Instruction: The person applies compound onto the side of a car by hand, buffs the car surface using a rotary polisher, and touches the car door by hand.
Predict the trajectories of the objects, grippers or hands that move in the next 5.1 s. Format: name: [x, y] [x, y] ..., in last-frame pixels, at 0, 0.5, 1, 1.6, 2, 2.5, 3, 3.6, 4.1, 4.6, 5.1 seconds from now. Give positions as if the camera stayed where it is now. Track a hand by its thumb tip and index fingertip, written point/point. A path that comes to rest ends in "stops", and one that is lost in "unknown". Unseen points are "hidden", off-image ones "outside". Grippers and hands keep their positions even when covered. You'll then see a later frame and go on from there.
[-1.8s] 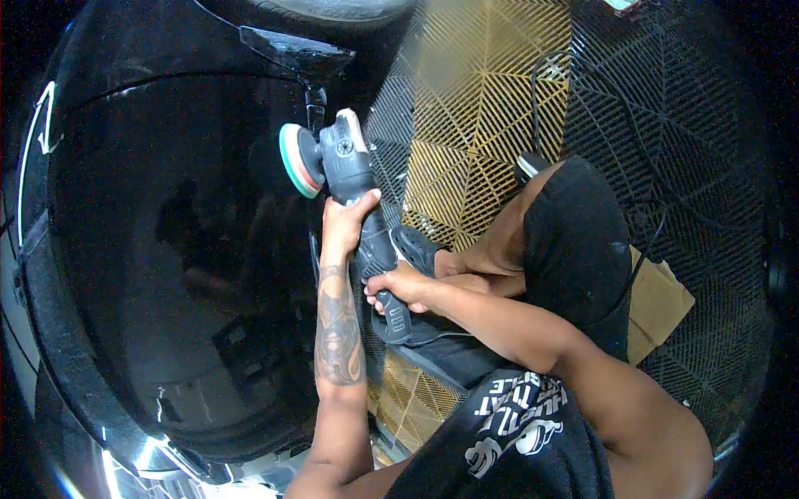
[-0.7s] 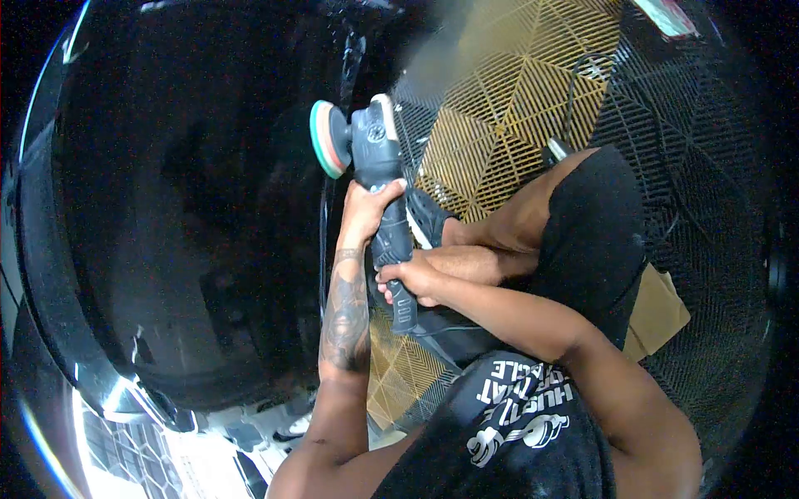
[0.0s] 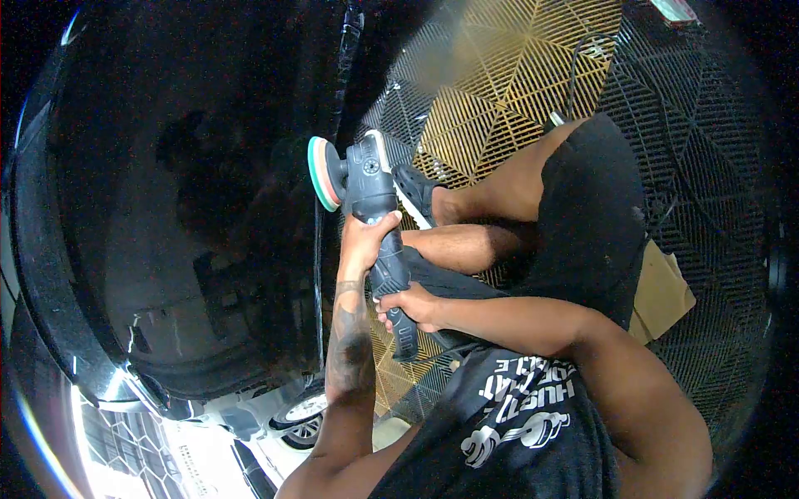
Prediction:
black rotary polisher with green pad: [373, 210] [381, 161] [376, 236] [378, 182] [375, 243] [378, 243] [376, 237] [377, 213] [379, 225] [378, 234] [374, 177]
left hand: [397, 213]/[389, 207] [401, 166]/[393, 166] [398, 239]/[391, 235] [400, 190]/[393, 182] [394, 248]/[389, 242] [395, 250]/[393, 244] [394, 246]/[387, 235] [396, 221]/[392, 213] [397, 232]/[389, 224] [397, 241]/[386, 231] [394, 187]/[387, 175]
right hand: [376, 305]/[378, 305] [373, 258]/[375, 260] [385, 323]/[386, 325] [379, 277]/[382, 273] [384, 327]/[386, 323] [391, 327]/[393, 322] [382, 323]/[384, 317] [386, 301]/[390, 295] [385, 312]/[386, 311] [388, 321]/[388, 317] [377, 273]/[378, 266]

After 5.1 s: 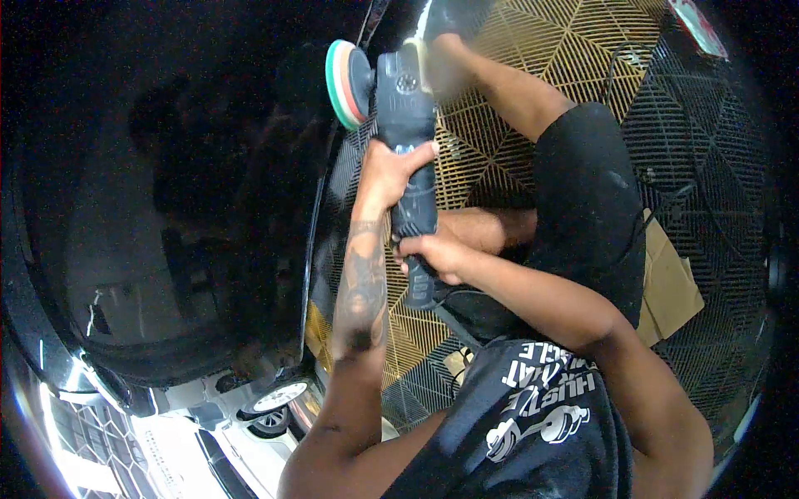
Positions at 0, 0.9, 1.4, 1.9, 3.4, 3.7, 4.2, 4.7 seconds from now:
black rotary polisher with green pad: [407, 135] [401, 178] [390, 212] [383, 248] hidden hidden [238, 294] [393, 205]
left hand: [434, 149]/[422, 135] [426, 190]/[414, 176] [412, 225]/[394, 206] [408, 256]/[391, 240] unknown
right hand: [395, 251]/[395, 243] [398, 285]/[399, 283] [382, 314]/[380, 310] [388, 344]/[389, 344] [647, 360]/[622, 97] unknown

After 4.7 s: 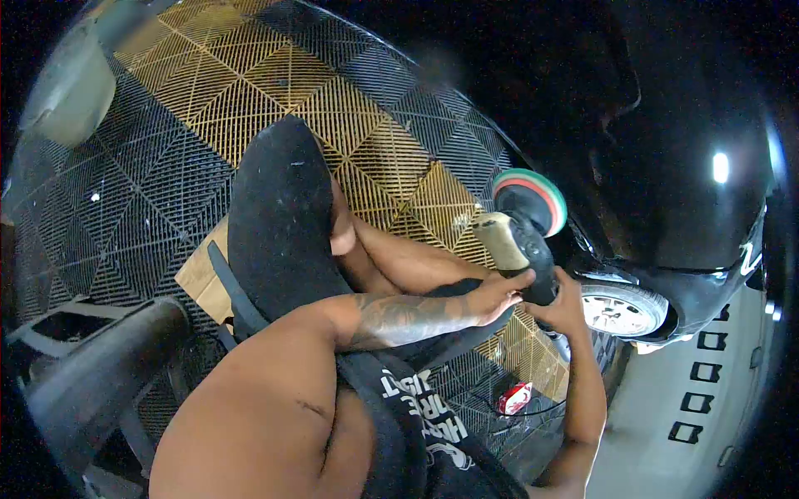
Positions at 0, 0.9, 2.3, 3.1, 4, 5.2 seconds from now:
black rotary polisher with green pad: [532, 259] [492, 190] [290, 50] [290, 53] [290, 54] [349, 80]
left hand: [532, 272]/[541, 266] [483, 178]/[506, 184] [266, 42]/[300, 42] [268, 42]/[294, 45] [276, 42]/[292, 46] [335, 73]/[359, 77]
right hand: [526, 307]/[548, 271] [500, 234]/[526, 198] [301, 86]/[334, 53] [299, 86]/[329, 55] [301, 89]/[326, 51] [361, 124]/[389, 82]

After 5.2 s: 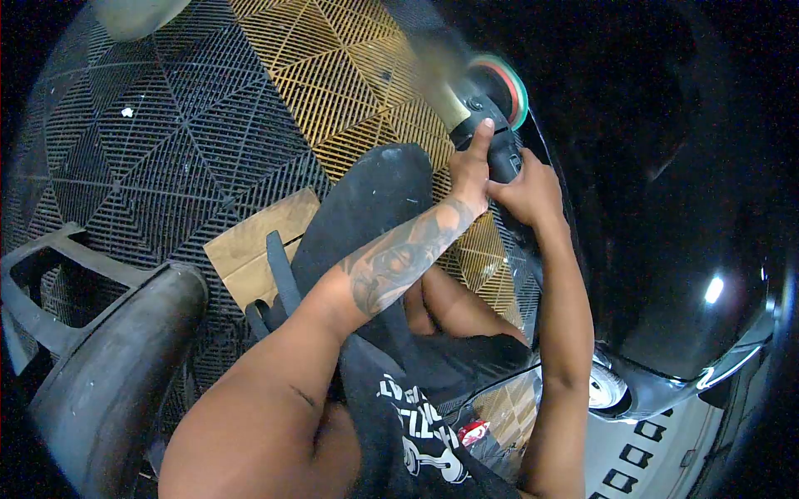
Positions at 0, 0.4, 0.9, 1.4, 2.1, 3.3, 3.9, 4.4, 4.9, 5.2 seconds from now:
black rotary polisher with green pad: [491, 135] [512, 190] [530, 243] [514, 180] [467, 89] [492, 132] [536, 250] [523, 230] [525, 235] [534, 267]
left hand: [485, 124]/[495, 134] [513, 181]/[518, 188] [536, 240]/[539, 250] [518, 177]/[522, 182] [467, 78]/[470, 86] [499, 125]/[498, 125] [541, 258]/[539, 259] [532, 239]/[529, 231] [533, 246]/[529, 235] [541, 279]/[536, 268]
right hand: [489, 187]/[521, 155] [505, 238]/[540, 207] [519, 284]/[550, 259] [512, 231]/[542, 196] [465, 138]/[498, 105] [485, 176]/[516, 142] [524, 288]/[552, 262] [512, 264]/[537, 238] [513, 265]/[541, 238] [521, 294]/[545, 268]

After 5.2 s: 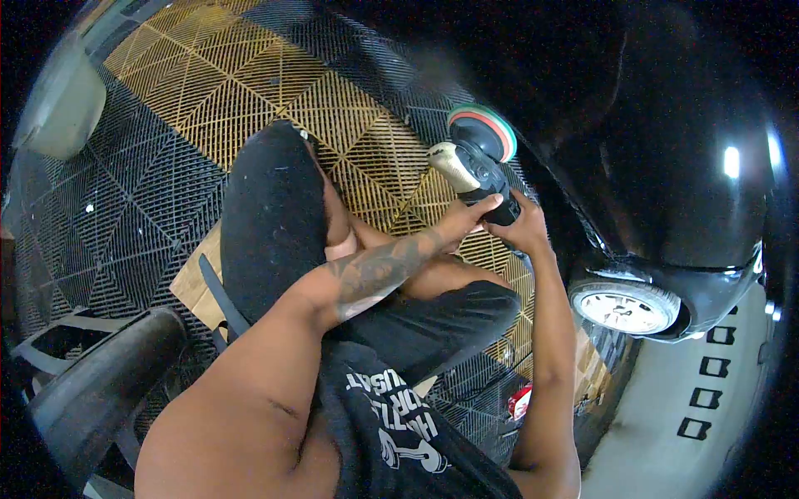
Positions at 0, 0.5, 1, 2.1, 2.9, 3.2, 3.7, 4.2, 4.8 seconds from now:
black rotary polisher with green pad: [489, 191] [528, 227] [465, 169] [511, 200] [283, 56] [273, 60] [261, 62] [270, 63] [274, 64]
left hand: [497, 199]/[495, 192] [537, 235]/[535, 228] [474, 172]/[477, 169] [526, 205]/[523, 212] [288, 43]/[291, 49] [270, 47]/[272, 56] [259, 47]/[259, 56] [280, 53]/[273, 60] [280, 53]/[275, 60]
right hand: [486, 227]/[508, 188] [522, 263]/[546, 232] [465, 213]/[495, 172] [517, 248]/[534, 209] [307, 98]/[331, 54] [298, 91]/[315, 54] [277, 94]/[286, 66] [286, 93]/[295, 66] [290, 96]/[309, 65]

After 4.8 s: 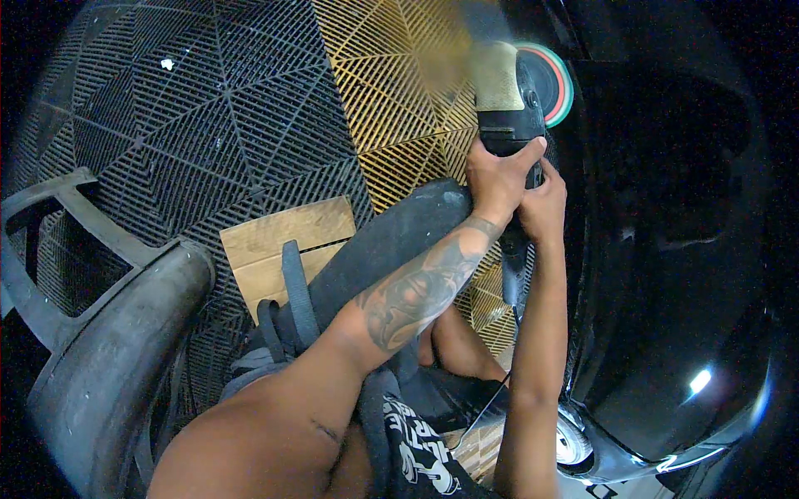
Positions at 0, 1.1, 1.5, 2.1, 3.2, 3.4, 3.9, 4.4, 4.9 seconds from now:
black rotary polisher with green pad: [513, 133] [515, 134] [516, 140] [527, 174] [538, 233] [537, 225] [541, 227] [549, 293] [547, 349]
left hand: [536, 144]/[521, 136] [539, 144]/[521, 128] [538, 152]/[521, 141] [551, 182]/[534, 181] [555, 248]/[538, 240] [552, 240]/[536, 233] [559, 239]/[546, 228] [567, 280]/[560, 286] [558, 350]/[553, 349]
right hand: [503, 178]/[529, 156] [504, 179]/[531, 153] [508, 186]/[537, 163] [518, 214]/[548, 194] [525, 269]/[553, 255] [526, 262]/[553, 247] [527, 265]/[558, 243] [530, 319]/[561, 297] [532, 375]/[557, 359]

